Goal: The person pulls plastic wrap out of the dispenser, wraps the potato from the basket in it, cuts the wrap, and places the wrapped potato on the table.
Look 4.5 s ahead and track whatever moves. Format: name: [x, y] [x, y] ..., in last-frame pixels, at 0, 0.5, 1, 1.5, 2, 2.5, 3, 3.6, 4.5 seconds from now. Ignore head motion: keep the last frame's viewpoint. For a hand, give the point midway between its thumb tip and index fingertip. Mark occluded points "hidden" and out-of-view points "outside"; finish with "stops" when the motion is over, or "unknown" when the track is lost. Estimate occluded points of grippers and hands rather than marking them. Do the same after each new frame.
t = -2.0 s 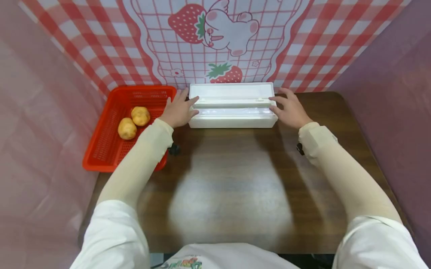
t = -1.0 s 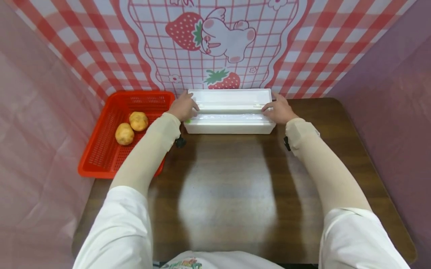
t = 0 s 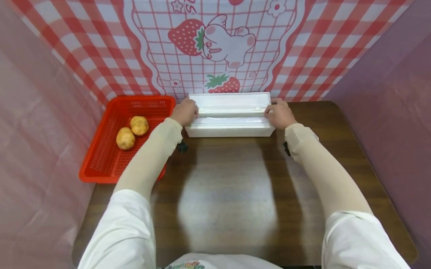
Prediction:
left hand: [200, 117] [200, 115] [199, 113] [198, 111] [197, 108] [196, 105] [196, 102] stops
right hand: [270, 115] [272, 113] [273, 111] [275, 109] [275, 105] stops

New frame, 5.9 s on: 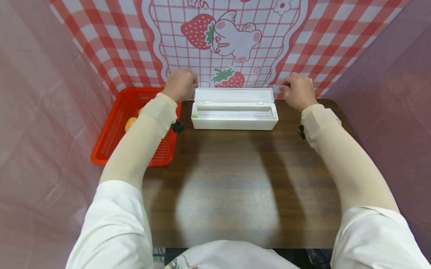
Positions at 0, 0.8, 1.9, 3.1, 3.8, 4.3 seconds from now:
clear plastic wrap: [236, 101] [237, 97] [237, 92] [239, 85] [240, 80] [240, 76]
left hand: [201, 87] [200, 80] [198, 70] [197, 56] [194, 45] [194, 36]
right hand: [284, 87] [286, 79] [290, 70] [296, 58] [301, 45] [305, 37]

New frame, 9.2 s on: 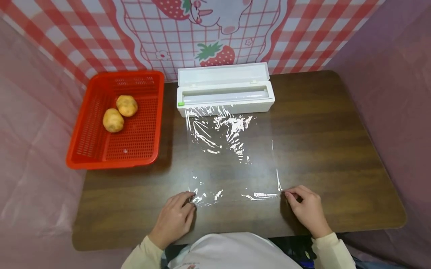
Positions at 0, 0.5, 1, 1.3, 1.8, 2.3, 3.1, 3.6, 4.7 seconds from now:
yellow potato: [127, 105] [127, 105] [127, 105] [127, 105] [127, 105] [127, 105] [124, 104] [126, 105] [122, 93]
left hand: [198, 206] [202, 183] [187, 138] [178, 121] [148, 103] [128, 103] [128, 102] [133, 100] [131, 92]
right hand: [289, 192] [284, 166] [264, 119] [247, 108] [230, 103] [204, 100] [159, 106] [160, 106] [275, 91]

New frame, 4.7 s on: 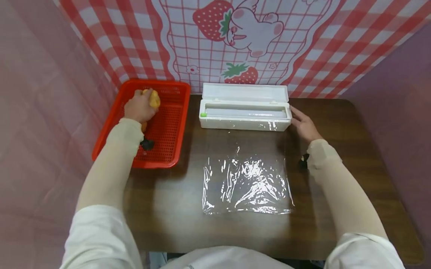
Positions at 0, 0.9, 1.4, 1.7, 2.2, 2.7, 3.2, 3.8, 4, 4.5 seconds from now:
yellow potato: [152, 99] [193, 112] [233, 143] [243, 157] [252, 182] [254, 190] [253, 190] [250, 188] stops
left hand: [160, 98] [199, 116] [234, 148] [244, 161] [254, 185] [252, 193] [252, 193] [249, 190] [248, 191] [255, 201]
right hand: [294, 112] [292, 113] [293, 113] [294, 113] [293, 112] [293, 112] [293, 112] [285, 140] [271, 183] [259, 203]

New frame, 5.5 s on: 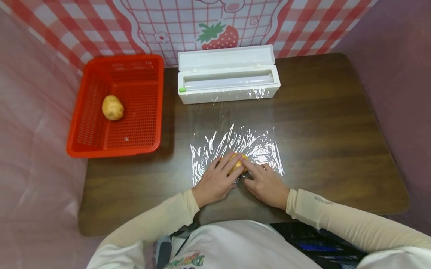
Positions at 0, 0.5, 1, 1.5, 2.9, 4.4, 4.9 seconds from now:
clear plastic wrap: [234, 137] [233, 137] [234, 137] [233, 137] [232, 133] [231, 128] [232, 121]
yellow potato: [236, 164] [236, 163] [238, 164] [237, 164] [238, 163] [236, 155] [232, 152]
left hand: [245, 174] [244, 174] [245, 175] [245, 173] [238, 169] [240, 157] [239, 148]
right hand: [250, 181] [251, 177] [245, 180] [245, 176] [242, 168] [241, 154] [240, 146]

